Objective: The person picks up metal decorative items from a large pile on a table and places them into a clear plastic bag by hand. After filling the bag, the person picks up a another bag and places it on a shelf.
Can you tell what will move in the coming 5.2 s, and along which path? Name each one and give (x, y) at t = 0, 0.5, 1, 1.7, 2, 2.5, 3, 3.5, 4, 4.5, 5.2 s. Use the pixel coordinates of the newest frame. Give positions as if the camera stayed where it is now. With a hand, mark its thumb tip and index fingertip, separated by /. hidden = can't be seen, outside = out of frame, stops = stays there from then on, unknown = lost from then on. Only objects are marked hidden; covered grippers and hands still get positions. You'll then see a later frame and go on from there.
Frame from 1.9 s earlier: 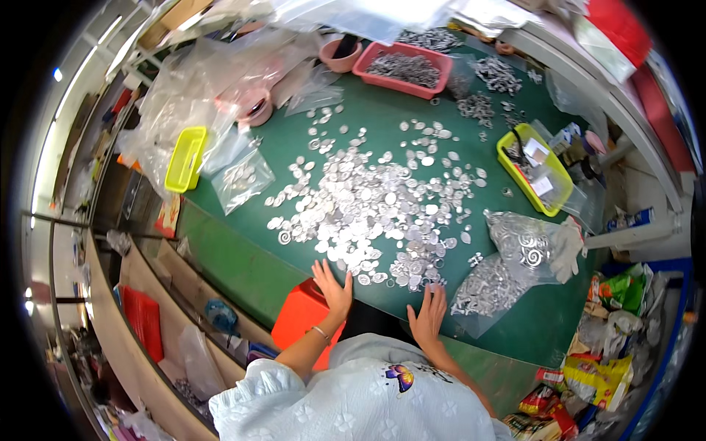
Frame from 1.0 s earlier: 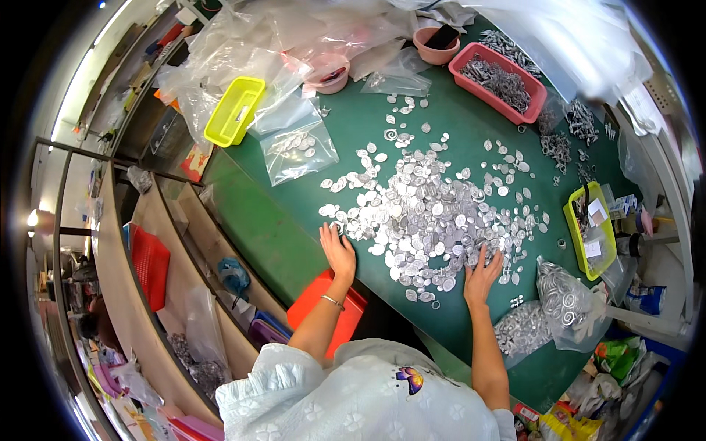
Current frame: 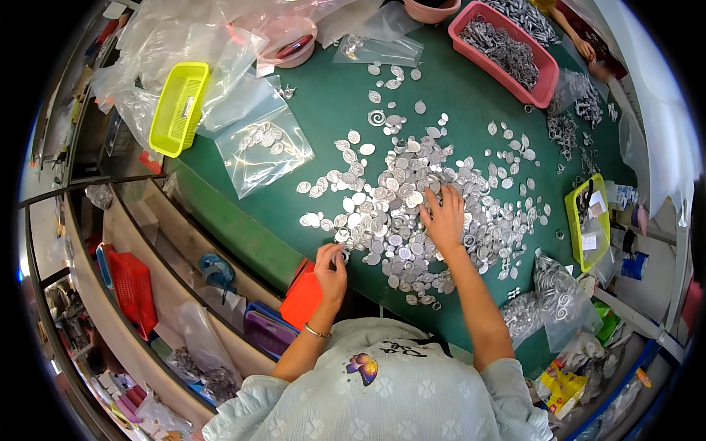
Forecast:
bunch of silver spiral ornaments: (341, 257) (355, 261) (370, 265) (365, 265) (360, 265) (366, 263) (361, 279) (358, 269) (360, 263) (358, 247) (387, 184)
pile of silver oval metal pieces: (425, 215) (427, 208) (429, 204) (429, 204) (429, 204) (429, 204) (427, 207) (426, 207) (427, 207) (434, 203) (434, 203)
left hand: (339, 253)/(342, 246) (387, 264)/(387, 251) (367, 238)/(384, 253) (373, 248)/(381, 250) (366, 248)/(374, 245) (364, 239)/(382, 243) (371, 259)/(379, 257) (361, 249)/(368, 246) (365, 247)/(372, 241) (368, 238)/(373, 232) (386, 191)/(380, 176)
right hand: (424, 207)/(430, 191) (401, 229)/(412, 215) (387, 245)/(390, 243) (385, 230)/(392, 219) (382, 228)/(390, 220) (375, 266)/(375, 260) (394, 195)/(397, 175) (415, 257)/(412, 241) (382, 238)/(380, 215) (404, 192)/(412, 178) (435, 226)/(440, 223)

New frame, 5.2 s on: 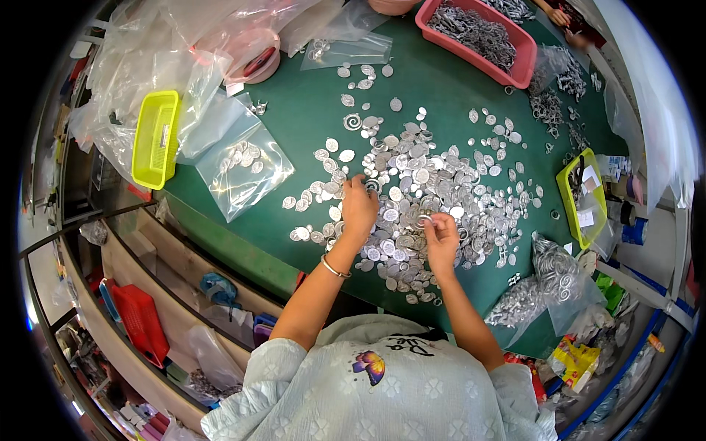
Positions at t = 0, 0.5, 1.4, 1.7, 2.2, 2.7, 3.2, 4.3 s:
bunch of silver spiral ornaments: (371, 186) (383, 216) (350, 241) (354, 232) (394, 273) (391, 288) (381, 288) (388, 266)
silver spiral ornament: (352, 121) (352, 121) (349, 126) (371, 168) hidden hidden hidden hidden
left hand: (371, 193)/(363, 179) (393, 215)/(390, 206) (353, 216)/(362, 219) (342, 207)/(365, 205) (404, 256)/(408, 262) (400, 276)/(404, 271) (389, 277)/(392, 270) (385, 241)/(397, 240)
right hand: (425, 222)/(430, 219) (429, 226)/(426, 221) (349, 138)/(351, 121) (374, 166)/(373, 167) (465, 221)/(484, 213) (446, 255)/(460, 240) (394, 200)/(413, 179) (423, 223)/(428, 212)

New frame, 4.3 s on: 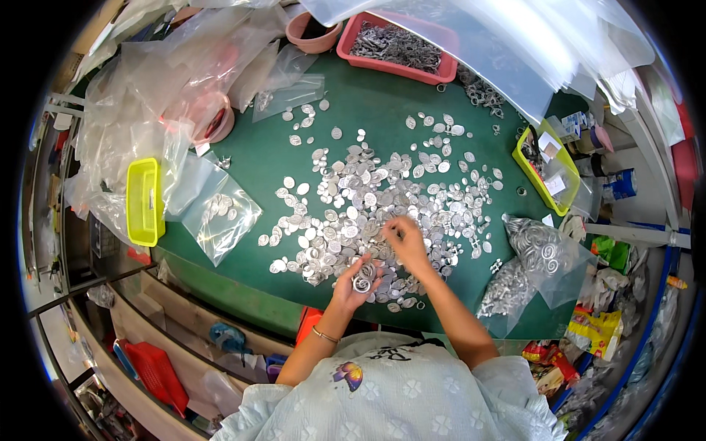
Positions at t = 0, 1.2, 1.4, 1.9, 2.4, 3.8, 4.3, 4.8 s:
bunch of silver spiral ornaments: (363, 281) (358, 289) (362, 287) (390, 302) (392, 319) (399, 319) (396, 318) (401, 292)
left hand: (355, 258)/(367, 256) (360, 274)/(365, 267) (363, 270)/(373, 263) (397, 290)/(404, 287) (399, 310)/(406, 306) (405, 307)/(412, 301) (402, 305)/(408, 298) (395, 277)/(408, 271)
right hand: (384, 234)/(387, 223) (435, 170)/(436, 169) (435, 203)/(431, 205) (417, 276)/(422, 262) (434, 267)/(441, 254) (429, 239)/(433, 227) (424, 233)/(428, 228) (423, 265)/(426, 258)

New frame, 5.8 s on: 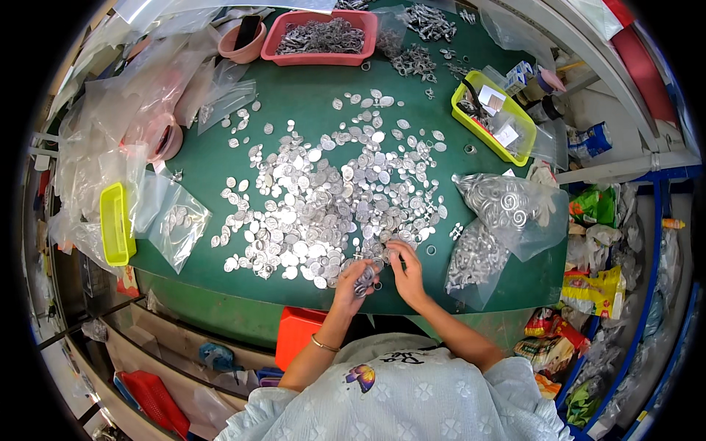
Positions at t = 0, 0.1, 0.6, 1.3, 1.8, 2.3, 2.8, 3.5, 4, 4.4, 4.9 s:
bunch of silver spiral ornaments: (364, 281) (371, 276) (371, 289) (366, 288) (367, 286) (367, 286) (361, 291) (360, 288) (348, 288) (349, 287) (344, 291)
left hand: (361, 265)/(370, 262) (366, 259)/(375, 256) (369, 271)/(378, 269) (362, 270)/(372, 267) (364, 268)/(373, 266) (363, 268)/(373, 266) (358, 274)/(366, 271) (356, 271)/(365, 269) (342, 271)/(353, 269) (343, 271)/(354, 268) (336, 274)/(346, 271)
right hand: (388, 258)/(389, 248) (393, 252)/(396, 241) (388, 234)/(392, 214) (402, 206)/(406, 207) (396, 211)/(402, 207) (442, 176)/(447, 175) (430, 157)/(441, 152) (324, 199)/(324, 174) (352, 230)/(349, 214) (330, 233)/(323, 214) (348, 204)/(350, 194)

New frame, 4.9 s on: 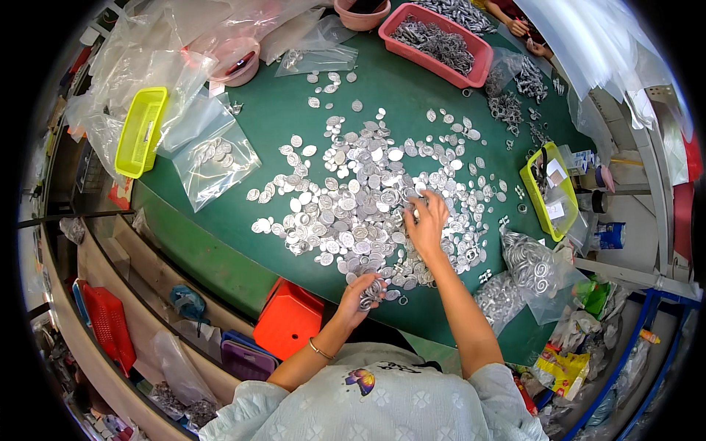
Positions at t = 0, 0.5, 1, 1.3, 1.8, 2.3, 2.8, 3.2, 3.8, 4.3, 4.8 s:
bunch of silver spiral ornaments: (371, 294) (373, 286) (371, 274) (371, 281) (372, 267) (369, 266) (367, 268) (395, 283) (464, 302) (547, 314) hidden
left hand: (370, 276)/(379, 277) (370, 269)/(383, 266) (361, 258)/(380, 254) (364, 266)/(381, 261) (361, 248)/(378, 243) (362, 246)/(375, 242) (359, 247)/(375, 245) (394, 266)/(401, 258) (473, 322)/(479, 303) (434, 303)/(438, 288) (422, 300)/(427, 289)
right hand: (406, 214)/(413, 206) (425, 208)/(424, 209) (395, 199)/(403, 194) (395, 206)/(399, 203) (394, 248)/(396, 240) (394, 203)/(401, 198) (403, 239)/(401, 236) (419, 268)/(405, 256) (470, 290)/(464, 278) (557, 313)/(562, 301) (575, 304)/(572, 287)

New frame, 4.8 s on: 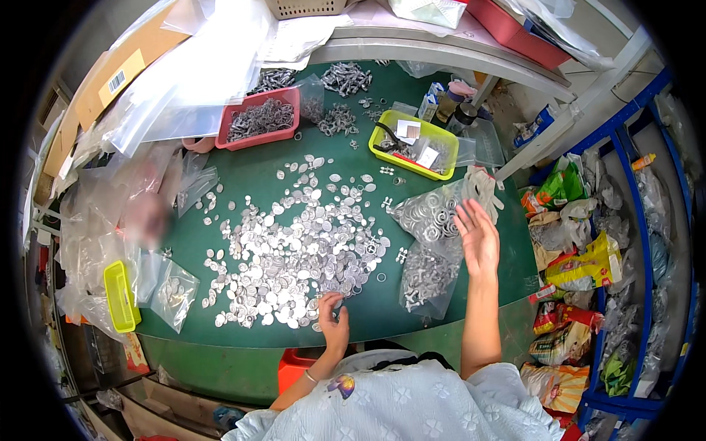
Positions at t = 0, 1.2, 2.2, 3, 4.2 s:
left hand: (346, 308)/(342, 298) (364, 319)/(358, 301) (263, 310)/(247, 305) (306, 275)/(295, 260) (307, 298)/(288, 286)
right hand: (481, 214)/(473, 203) (409, 323)/(410, 324) (366, 258)/(367, 248) (337, 297)/(331, 280) (348, 275)/(343, 259)

